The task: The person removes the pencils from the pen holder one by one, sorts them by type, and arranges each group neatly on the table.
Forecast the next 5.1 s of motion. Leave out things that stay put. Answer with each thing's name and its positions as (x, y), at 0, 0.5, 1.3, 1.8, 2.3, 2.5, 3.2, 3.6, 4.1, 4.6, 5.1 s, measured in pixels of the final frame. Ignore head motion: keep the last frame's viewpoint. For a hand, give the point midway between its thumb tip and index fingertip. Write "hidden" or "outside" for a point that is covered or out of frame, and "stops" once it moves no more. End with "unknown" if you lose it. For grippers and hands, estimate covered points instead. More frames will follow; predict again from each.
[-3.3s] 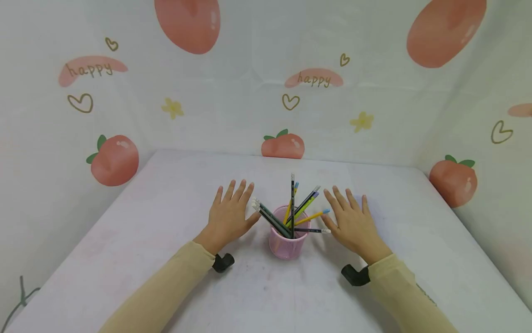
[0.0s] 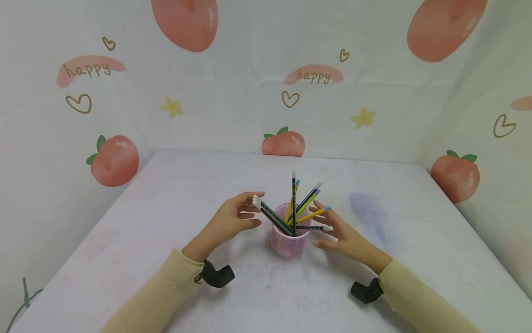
left hand: (260, 209) (264, 212) (268, 214) (269, 216) (270, 216) (270, 217) (270, 217) (270, 217) (267, 214) stops
right hand: (311, 223) (305, 228) (299, 232) (297, 237) stops

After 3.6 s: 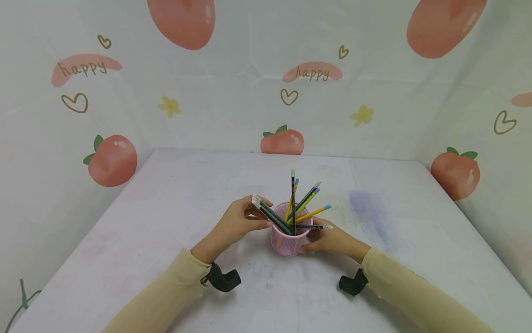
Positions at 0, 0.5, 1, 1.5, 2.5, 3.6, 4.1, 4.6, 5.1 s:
teal pencil with white eraser: (274, 214) (274, 214) (273, 213) (273, 212) (269, 204) (240, 164) (220, 154) (233, 184) (242, 204)
left hand: (269, 217) (266, 213) (266, 212) (266, 210) (256, 197) (221, 151) (204, 133) (224, 158) (239, 179)

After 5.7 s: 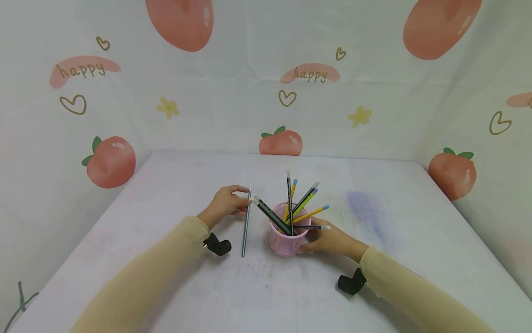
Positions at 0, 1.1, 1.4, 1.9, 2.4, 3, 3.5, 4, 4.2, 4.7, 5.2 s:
left hand: (248, 197) (250, 205) (250, 205) (250, 205) (250, 205) (251, 205) (248, 199) (245, 187) (245, 190) (250, 208) (260, 216)

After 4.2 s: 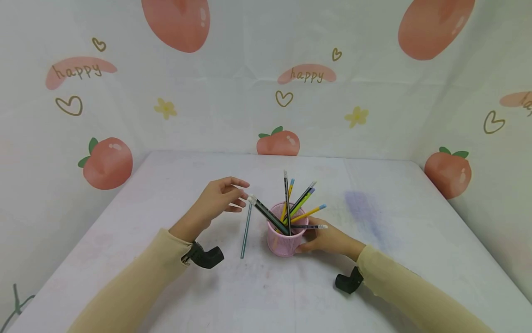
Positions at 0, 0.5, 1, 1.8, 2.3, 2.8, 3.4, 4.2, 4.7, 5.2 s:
teal pencil with white eraser: (269, 216) (269, 216) (269, 216) (279, 213) (272, 212) (272, 212) (272, 212) (272, 211) (275, 208) (277, 207)
left hand: (242, 190) (248, 208) (257, 216) (267, 201) (261, 186) (259, 189) (256, 203) (257, 207) (261, 201) (267, 196)

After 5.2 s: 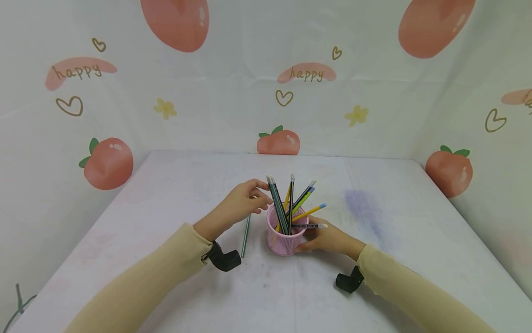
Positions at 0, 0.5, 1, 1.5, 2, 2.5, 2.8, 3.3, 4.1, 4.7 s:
teal pencil with white eraser: (278, 206) (278, 206) (278, 206) (278, 206) (277, 205) (276, 203) (272, 196) (258, 176) (235, 180) (233, 211)
left hand: (267, 195) (273, 196) (274, 195) (272, 194) (269, 191) (266, 188) (261, 178) (243, 153) (227, 152) (232, 185)

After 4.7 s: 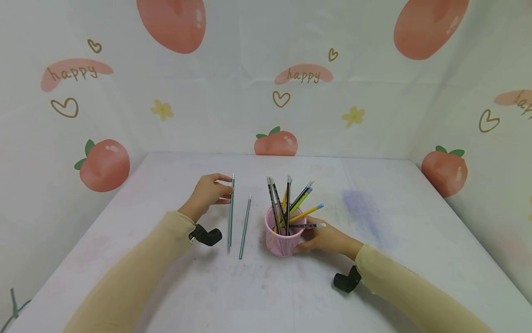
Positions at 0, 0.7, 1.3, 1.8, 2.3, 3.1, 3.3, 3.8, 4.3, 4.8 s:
teal pencil with white eraser: (231, 212) (235, 228) stops
left hand: (229, 186) (235, 203) (236, 206) (237, 206) (237, 206) (237, 207) (237, 207) (237, 207) (236, 207) (237, 197)

